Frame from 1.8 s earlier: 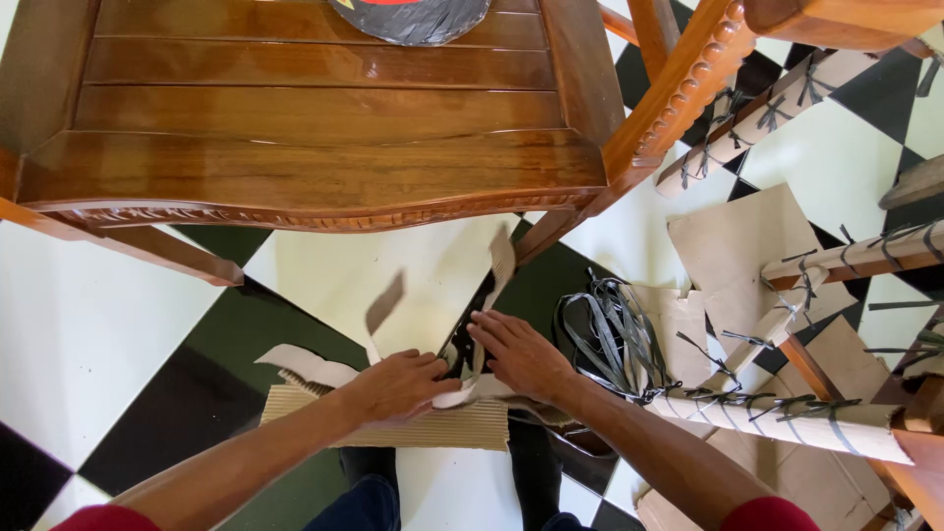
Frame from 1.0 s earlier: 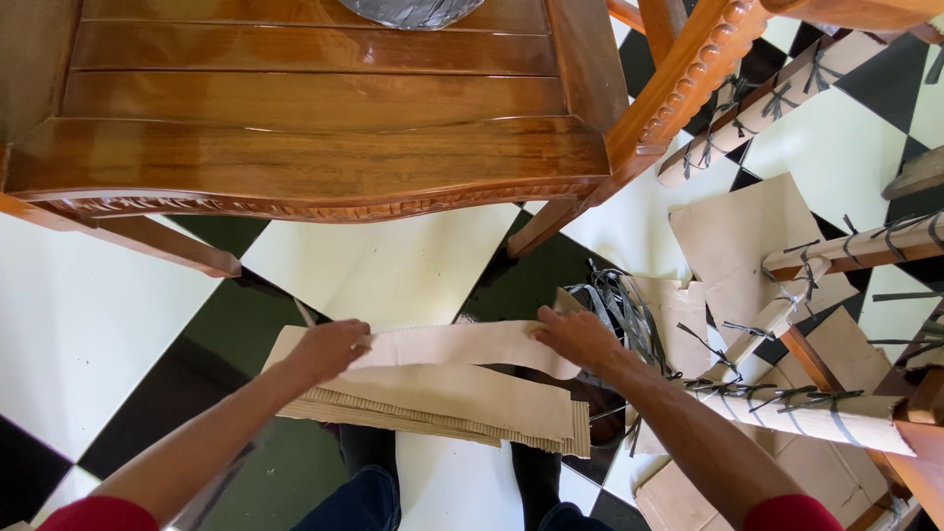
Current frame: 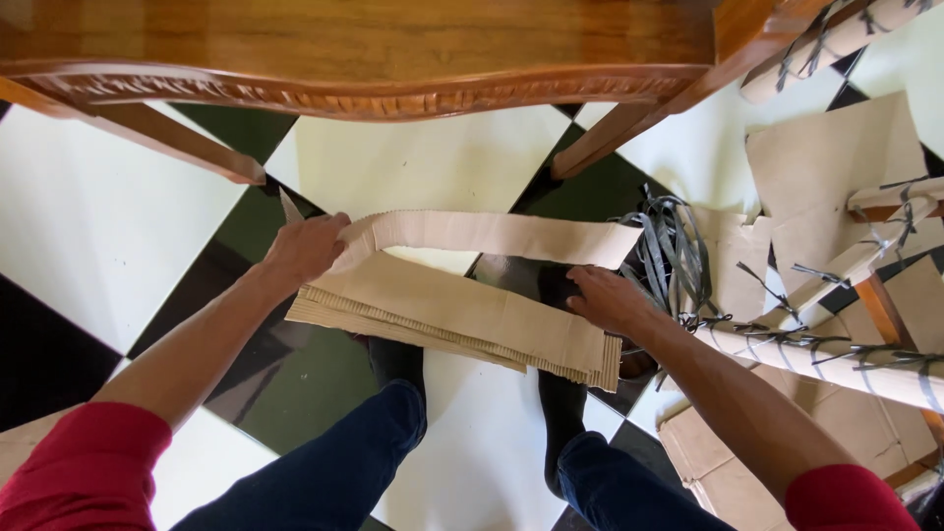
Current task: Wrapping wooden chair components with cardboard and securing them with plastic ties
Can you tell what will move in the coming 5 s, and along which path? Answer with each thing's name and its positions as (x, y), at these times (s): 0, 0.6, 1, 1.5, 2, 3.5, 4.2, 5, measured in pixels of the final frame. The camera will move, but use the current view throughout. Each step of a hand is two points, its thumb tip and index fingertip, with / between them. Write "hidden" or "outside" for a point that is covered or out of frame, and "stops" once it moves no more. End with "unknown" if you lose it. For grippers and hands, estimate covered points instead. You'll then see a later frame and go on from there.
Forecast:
long brown cardboard strip: (465, 232) (457, 217) (440, 224) (440, 224) (455, 221) (449, 194) (450, 59) (429, 83)
left hand: (339, 243)/(342, 224) (343, 236)/(358, 192) (389, 308)/(415, 257) (379, 281)/(381, 232) (349, 235)/(348, 166) unknown
right hand: (573, 300)/(572, 276) (546, 353)/(542, 291) (534, 363)/(533, 292) (537, 356)/(530, 295) (530, 362)/(531, 295) (431, 23)/(433, 53) outside/(468, 22) outside

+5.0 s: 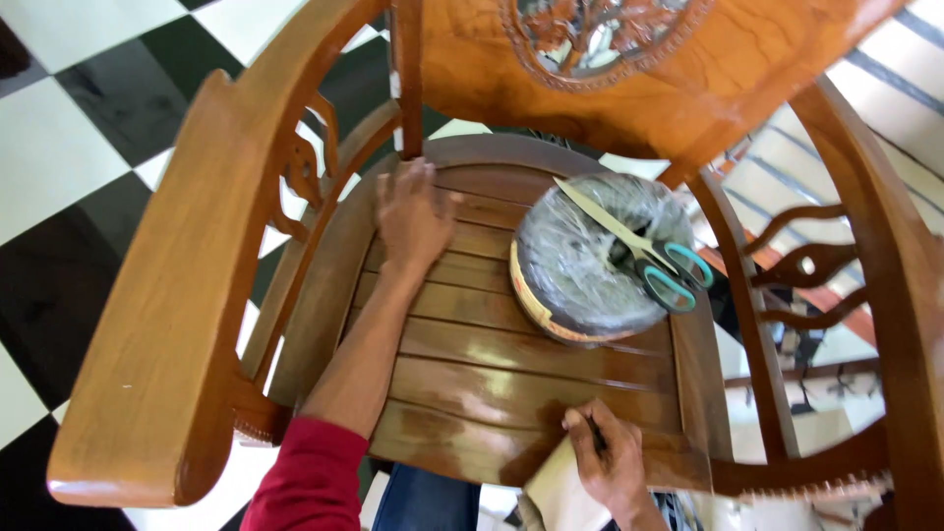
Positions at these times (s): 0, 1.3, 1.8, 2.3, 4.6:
long brown cardboard strip: (561, 494) (561, 496) (561, 490) (557, 513) (605, 487)
left hand: (453, 188)/(428, 159) (466, 228)/(469, 212) (469, 235)/(450, 210) (509, 391)/(504, 355) (350, 359)/(349, 326)
right hand: (573, 420)/(569, 430) (570, 417)/(568, 428) (571, 412)/(569, 422) (574, 427)/(577, 427) (645, 495)/(646, 473)

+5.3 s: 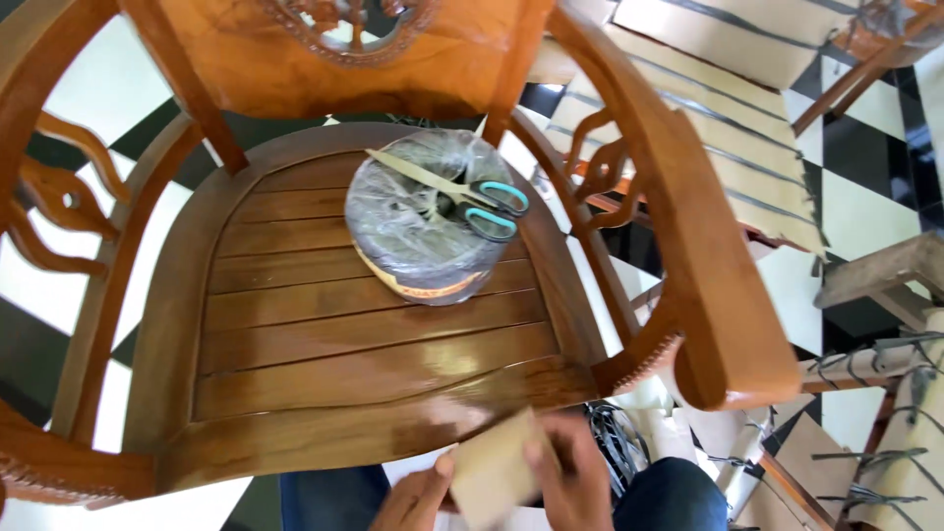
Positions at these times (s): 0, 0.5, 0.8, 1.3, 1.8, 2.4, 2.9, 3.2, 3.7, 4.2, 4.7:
long brown cardboard strip: (494, 469) (601, 469) (692, 413) (716, 294) (709, 245) (652, 225) (650, 198) (651, 210) stops
left hand: (438, 466)/(468, 476) (590, 498)/(574, 454) (676, 392)/(667, 330) (592, 77)/(536, 4) (579, 51)/outside (572, 48)/outside (564, 51)/(565, 22) (654, 81)/(607, 27) (602, 66)/outside (603, 53)/outside (601, 52)/(579, 24)

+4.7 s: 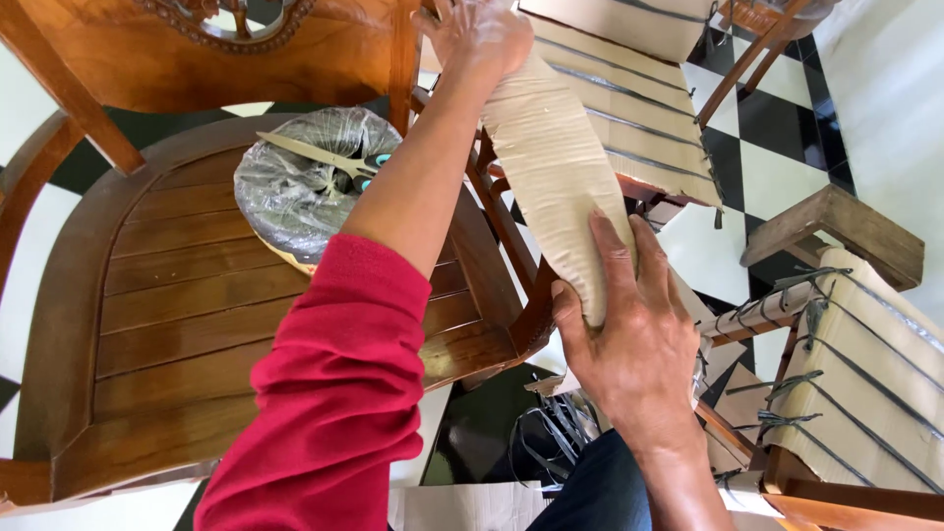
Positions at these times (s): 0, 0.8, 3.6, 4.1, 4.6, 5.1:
long brown cardboard strip: (553, 170) (572, 160) (564, 150) (559, 147) (564, 154) (552, 111)
left hand: (506, 28)/(484, 3) (532, 4)/outside unknown
right hand: (562, 282)/(603, 215) (554, 313)/(603, 247) (569, 236)/(611, 228) (563, 237)/(622, 234) (568, 241)/(611, 240) (602, 302)/(631, 228)

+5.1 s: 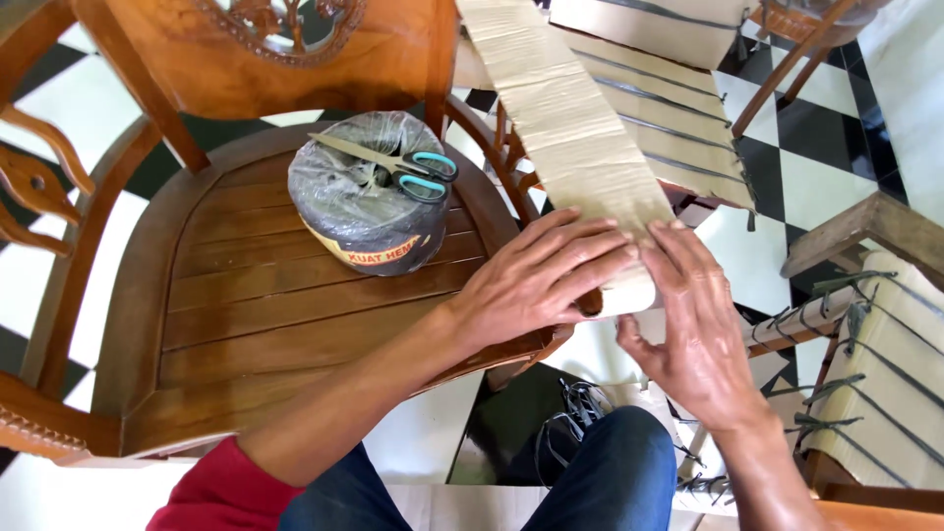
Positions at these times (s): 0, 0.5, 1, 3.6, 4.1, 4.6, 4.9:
long brown cardboard strip: (568, 133) (577, 151) (585, 161) hidden hidden hidden (629, 270)
black plastic tie: hidden hidden hidden hidden (567, 424) (573, 375) (723, 337)
left hand: (582, 319)/(632, 248) (611, 280)/(636, 249) (592, 247)/(628, 226) unknown
right hand: (621, 312)/(643, 239) (615, 301)/(649, 231) (616, 283)/(650, 221) (550, 505)/(548, 512) (561, 415)/(562, 417) (573, 365)/(577, 366) (716, 349)/(717, 346)

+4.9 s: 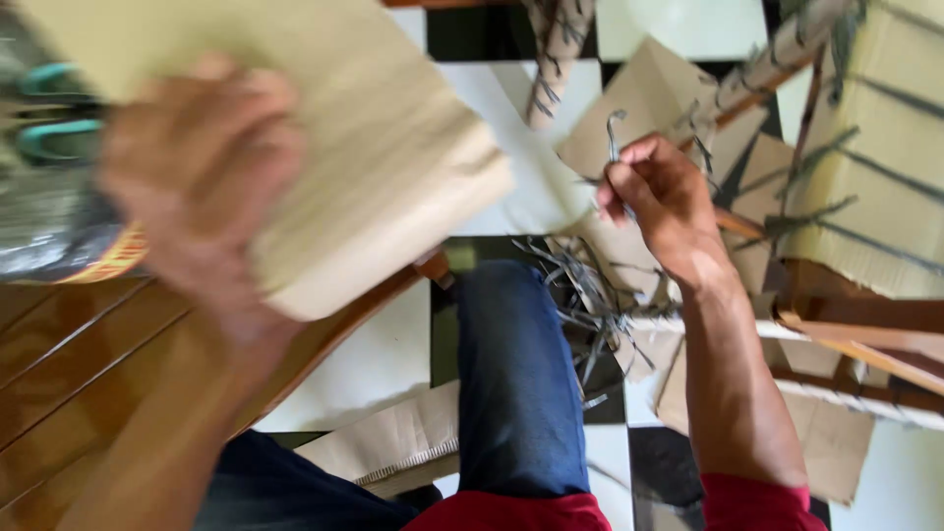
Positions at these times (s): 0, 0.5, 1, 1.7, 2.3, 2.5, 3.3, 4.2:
long brown cardboard strip: (347, 148) (229, 73) (183, 53) (183, 61) (198, 56) (203, 65) (244, 86) (208, 79)
black plastic tie: (615, 155) (534, 330) (518, 292) (488, 282) (494, 294) (479, 299) (463, 329) (451, 334)
left hand: (307, 100)/(287, 151) (346, 202)/(326, 189) (234, 282)/(260, 222) (243, 224)/(244, 198) (244, 180)/(243, 187) (240, 185)/(240, 185) (283, 248)/(249, 258) (304, 251)/(295, 256)
right hand: (609, 174)/(612, 170) (457, 276)/(447, 281) (535, 87)/(469, 161) (404, 137)/(415, 138) (419, 135)/(426, 147) (415, 136)/(421, 143) (382, 144)/(402, 166) (367, 135)/(391, 165)

